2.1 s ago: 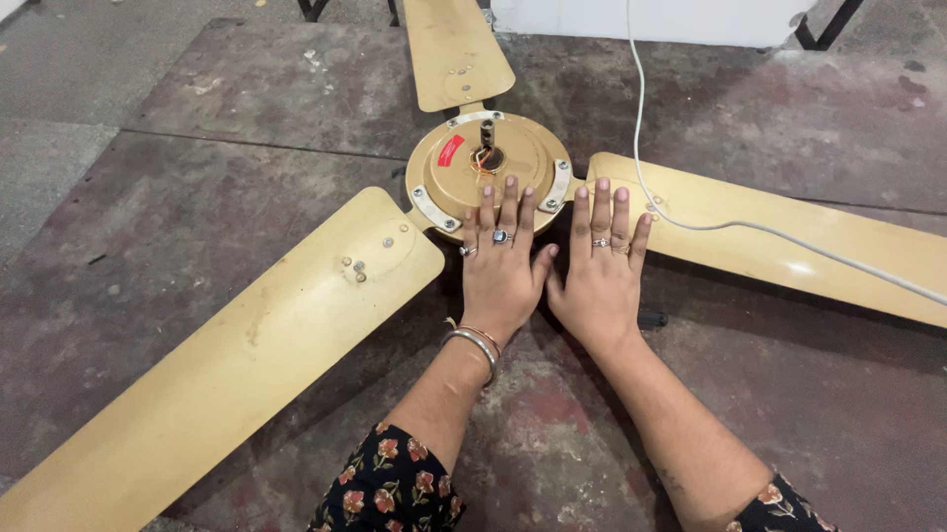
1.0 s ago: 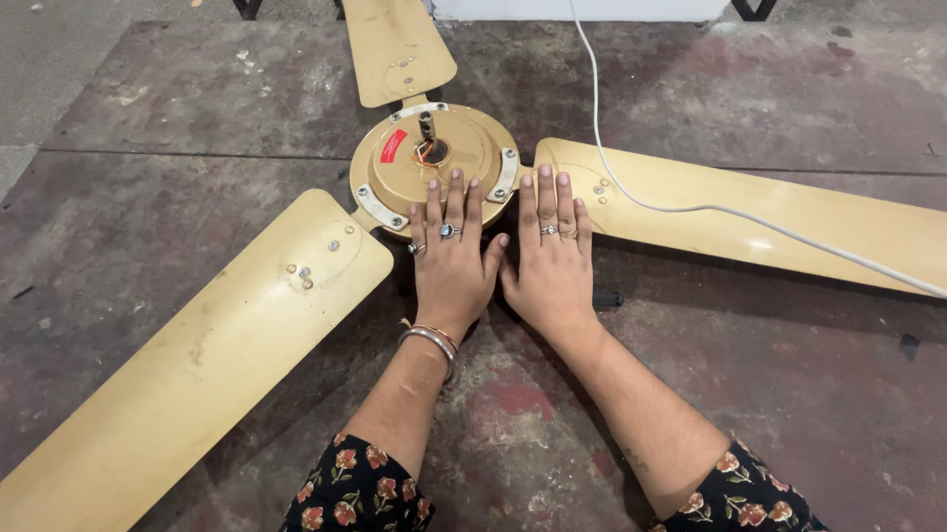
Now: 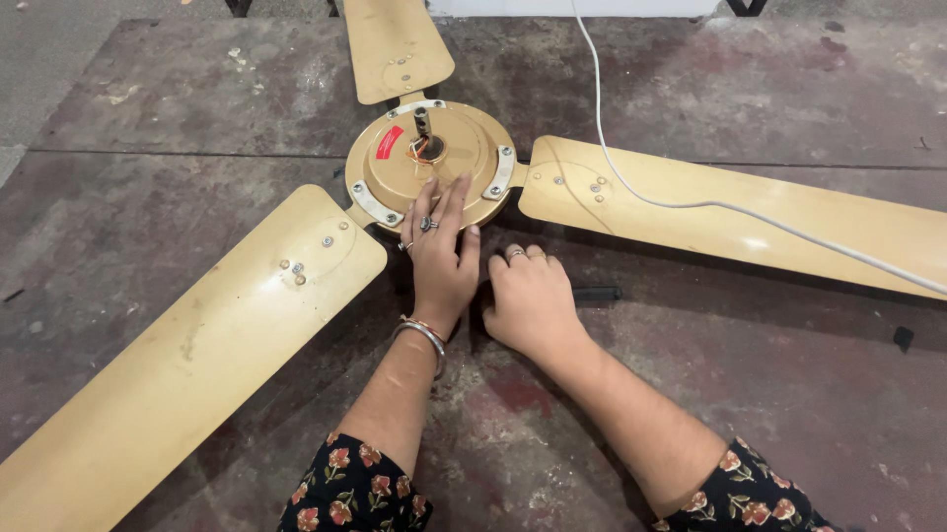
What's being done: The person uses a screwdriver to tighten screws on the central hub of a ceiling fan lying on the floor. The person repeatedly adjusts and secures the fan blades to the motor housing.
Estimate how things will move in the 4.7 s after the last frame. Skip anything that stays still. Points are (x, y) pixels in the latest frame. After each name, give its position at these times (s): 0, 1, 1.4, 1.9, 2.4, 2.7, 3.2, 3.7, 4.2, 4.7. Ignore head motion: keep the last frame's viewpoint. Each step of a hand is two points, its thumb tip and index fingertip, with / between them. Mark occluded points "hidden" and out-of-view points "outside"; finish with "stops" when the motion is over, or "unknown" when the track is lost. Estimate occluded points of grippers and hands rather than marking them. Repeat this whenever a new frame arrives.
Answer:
black-handled screwdriver: (586, 296) hidden hidden (521, 260) (537, 240) (557, 148) (525, 86) (517, 99) (507, 102) (497, 110)
left hand: (472, 229)/(466, 177) (552, 266)/(501, 186) (530, 266)/(500, 177) (540, 261)/(546, 239) (498, 225)/(474, 175) (494, 219)/(483, 178) (493, 212)/(486, 185) (490, 215)/(479, 176) (494, 217)/(465, 167) (496, 215)/(459, 170)
right hand: (497, 301)/(500, 275) (479, 267)/(487, 216) (499, 268)/(488, 222) (577, 191)/(586, 160) (553, 232)/(532, 204) (540, 180)/(599, 104) (517, 130)/(565, 25) (522, 141)/(553, 40) (510, 141)/(538, 44) (512, 91)/(521, 56)

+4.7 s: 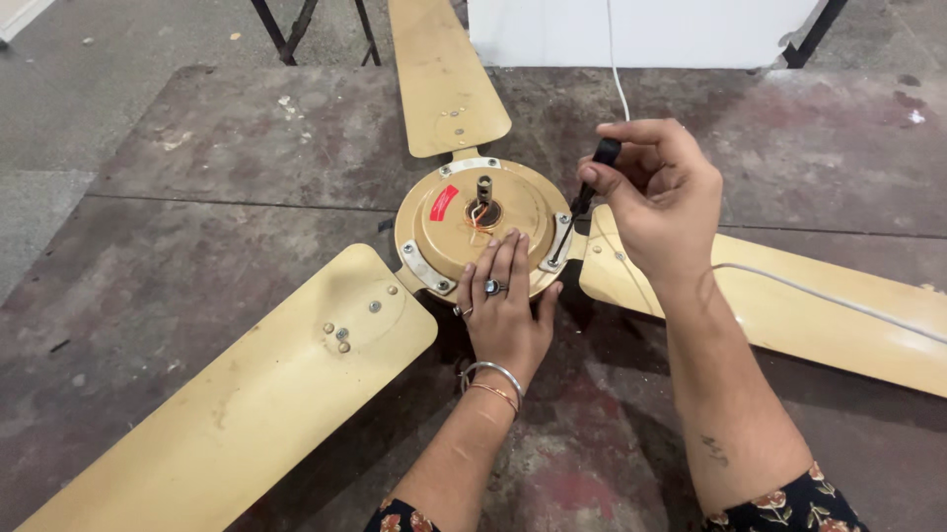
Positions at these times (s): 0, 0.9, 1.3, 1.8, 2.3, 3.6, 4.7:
black-handled screwdriver: (583, 198) (589, 199) (569, 221) (579, 233) (550, 266) (604, 221) (616, 208)
left hand: (557, 283)/(520, 236) (556, 283)/(523, 238) (557, 286)/(523, 240) (556, 285)/(525, 239) (556, 288)/(527, 254) (560, 284)/(528, 241) (561, 287)/(529, 241)
right hand: (592, 168)/(606, 134) (602, 164)/(591, 138) (573, 172)/(576, 193) (626, 127)/(641, 202) (430, 247)/(494, 263) (670, 115)/(661, 169) (714, 105)/(669, 140)

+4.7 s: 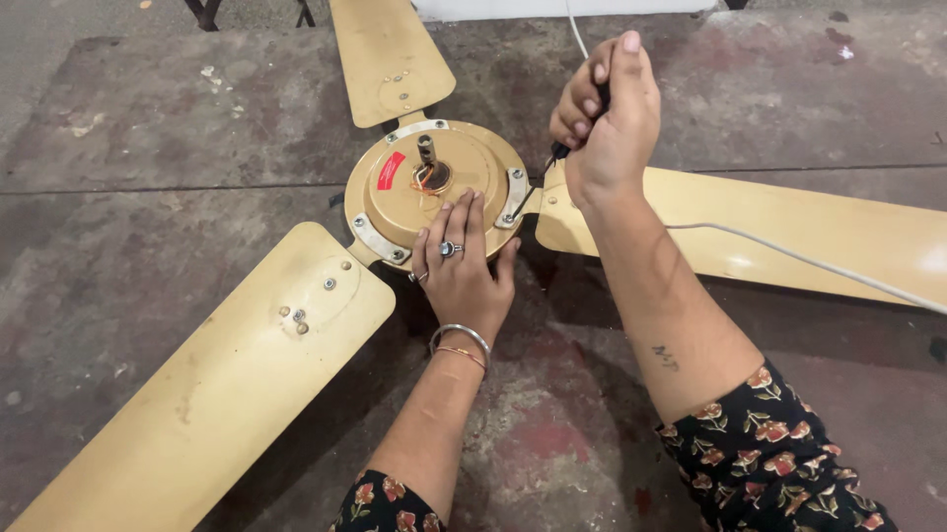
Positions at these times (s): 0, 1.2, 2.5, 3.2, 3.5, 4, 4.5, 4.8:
black-handled screwdriver: (558, 152) (522, 148) (533, 181) (528, 177) (526, 153) (537, 145) (530, 157) (544, 147)
right hand: (643, 35)/(604, 77) (528, 46)/(507, 84) (572, 53)/(586, 116) (550, 57)/(564, 118) (530, 81)/(542, 89) (538, 102)/(550, 63) (550, 114)/(536, 91) (536, 106)/(550, 77)

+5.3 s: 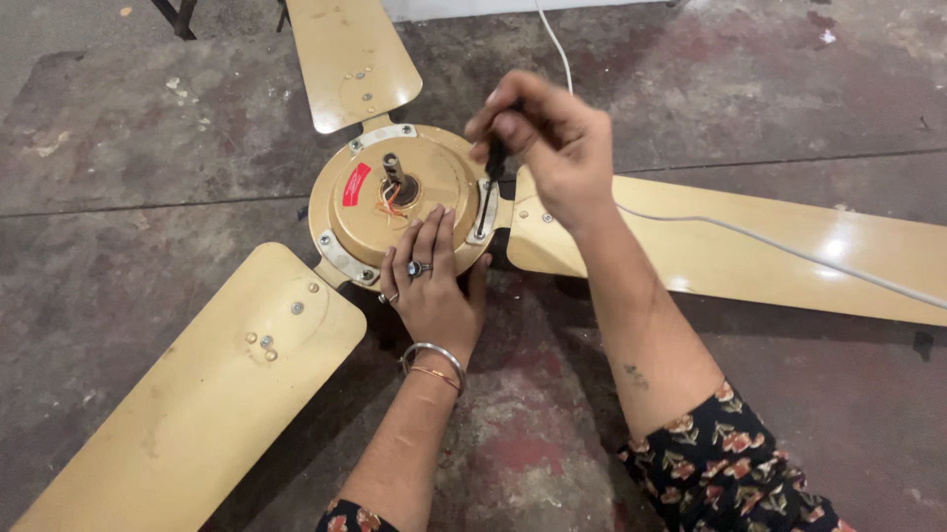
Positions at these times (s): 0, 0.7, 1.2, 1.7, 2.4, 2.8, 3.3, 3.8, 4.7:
black-handled screwdriver: (494, 163) (498, 151) (496, 129) (494, 168) (510, 182) (504, 172) (457, 198) (485, 192) (528, 166)
left hand: (486, 252)/(446, 212) (488, 255)/(448, 211) (472, 145)/(448, 80) (509, 228)/(467, 173) (467, 246)/(462, 190) (472, 265)/(425, 216) (482, 253)/(449, 209) stops
right hand: (501, 119)/(495, 97) (493, 118)/(486, 63) (499, 126)/(491, 85) (482, 129)/(503, 99) (514, 160)/(511, 127) (521, 130)/(518, 118) (451, 90)/(473, 166) (504, 101)/(548, 126) (593, 67)/(574, 131)

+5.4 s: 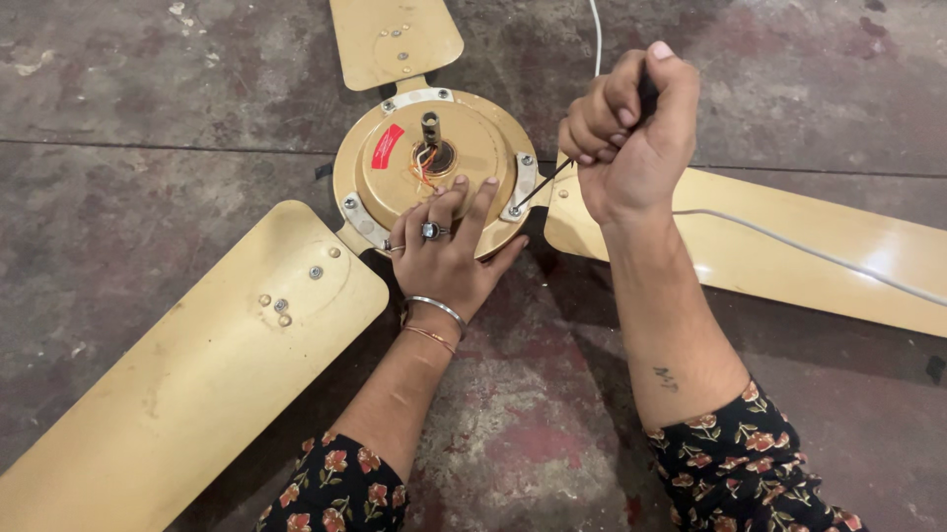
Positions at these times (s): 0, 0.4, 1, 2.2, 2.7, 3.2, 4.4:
black-handled screwdriver: (577, 155) (577, 156) (572, 148) (539, 175) (531, 197) (535, 157) (521, 191)
right hand: (670, 49)/(635, 121) (668, 49)/(631, 126) (639, 36)/(600, 93) (588, 64)/(572, 140) (534, 116)/(558, 174) (544, 97)/(539, 102) (522, 109)/(536, 161)

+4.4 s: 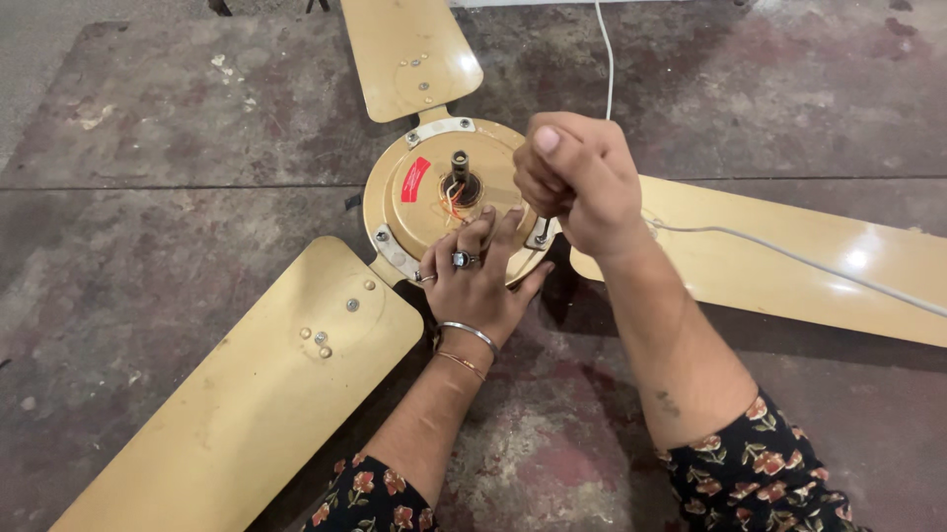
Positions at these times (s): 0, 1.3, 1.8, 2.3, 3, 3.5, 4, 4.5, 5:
black-handled screwdriver: (550, 214) (577, 169) (594, 169) (583, 174) (580, 174) stops
right hand: (549, 136)/(564, 184) (569, 110)/(600, 91) (609, 112)/(632, 97) (599, 134)/(608, 110) (600, 122)/(607, 94) (573, 130)/(589, 75) (577, 133)/(583, 90) (603, 123)/(609, 95) (575, 153)/(599, 115)

